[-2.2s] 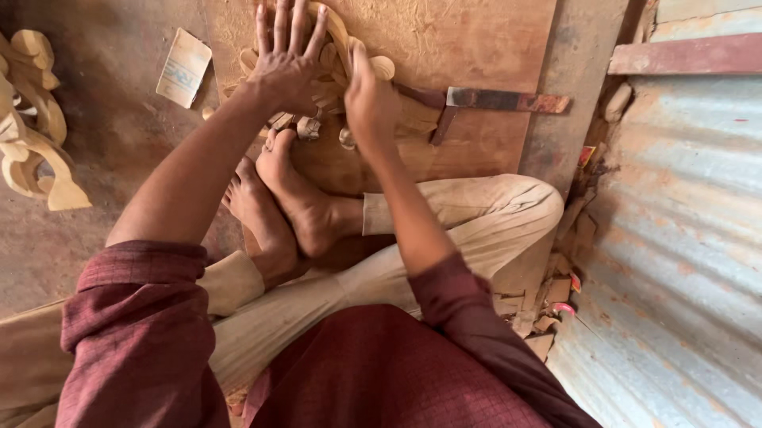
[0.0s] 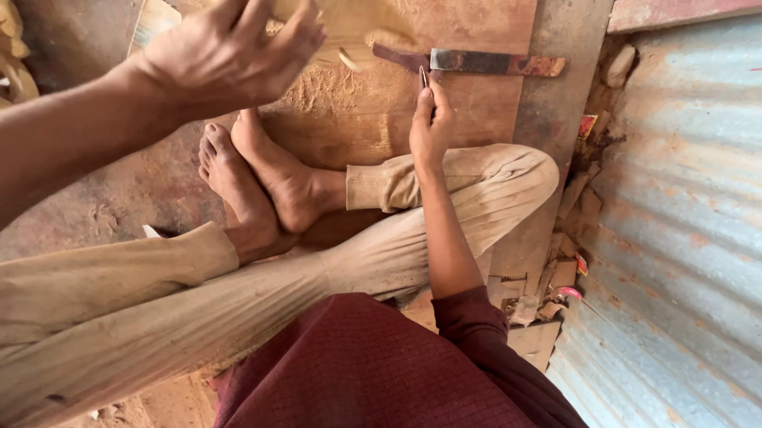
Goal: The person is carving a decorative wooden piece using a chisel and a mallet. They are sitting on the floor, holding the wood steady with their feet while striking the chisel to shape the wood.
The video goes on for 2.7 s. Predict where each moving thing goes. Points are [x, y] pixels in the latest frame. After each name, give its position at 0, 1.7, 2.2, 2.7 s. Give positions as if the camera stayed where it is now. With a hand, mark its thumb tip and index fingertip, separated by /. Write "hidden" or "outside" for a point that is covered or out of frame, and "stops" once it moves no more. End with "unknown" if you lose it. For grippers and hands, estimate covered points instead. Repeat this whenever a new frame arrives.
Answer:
carved wooden floral ornament: [339, 33] hidden [303, 40] [316, 65]
small folded sandpaper piece: [423, 77] [403, 74] stops
right hand: [425, 91]/[422, 78] [408, 86]/[404, 70] [399, 89]/[398, 74] [400, 84]/[395, 68]

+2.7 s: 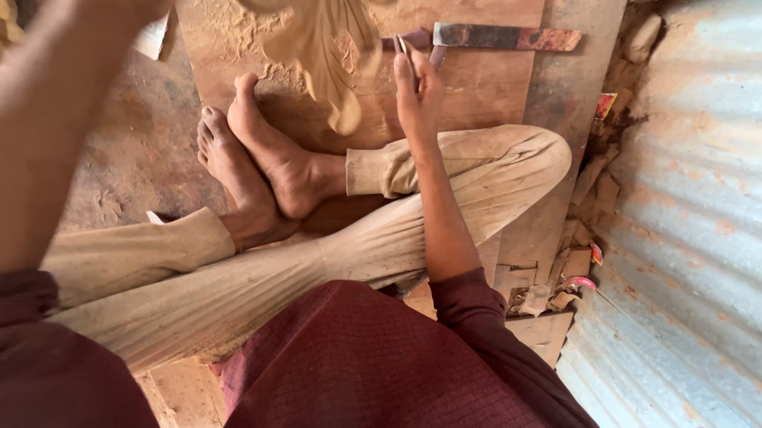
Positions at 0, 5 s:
carved wooden floral ornament: [316, 42] [336, 75]
small folded sandpaper piece: [400, 46] [379, 63]
left hand: [228, 20]/outside [212, 118]/[197, 52]
right hand: [402, 59]/[397, 43] [383, 73]/[381, 63]

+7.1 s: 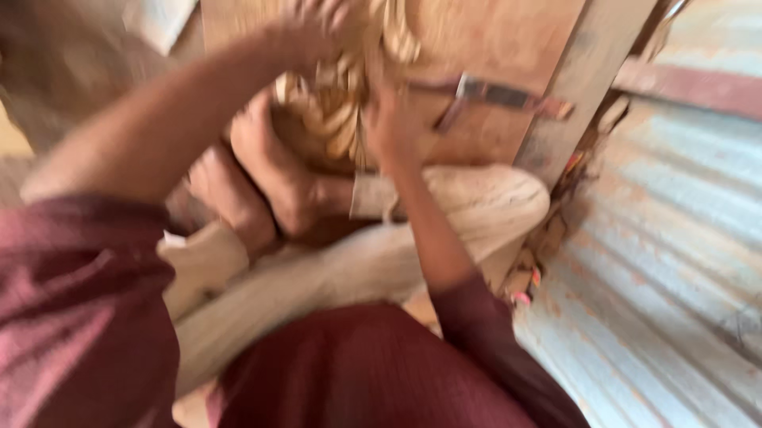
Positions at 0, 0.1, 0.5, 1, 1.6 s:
left hand: [319, 102]/[356, 30] [315, 104]/[354, 34] [308, 95]/[361, 31] [306, 88]/outside [305, 93]/[360, 11]
right hand: [377, 94]/[370, 58] [376, 78]/[369, 43] [377, 74]/[371, 42] [373, 54]/[373, 17] [372, 81]/[371, 45]

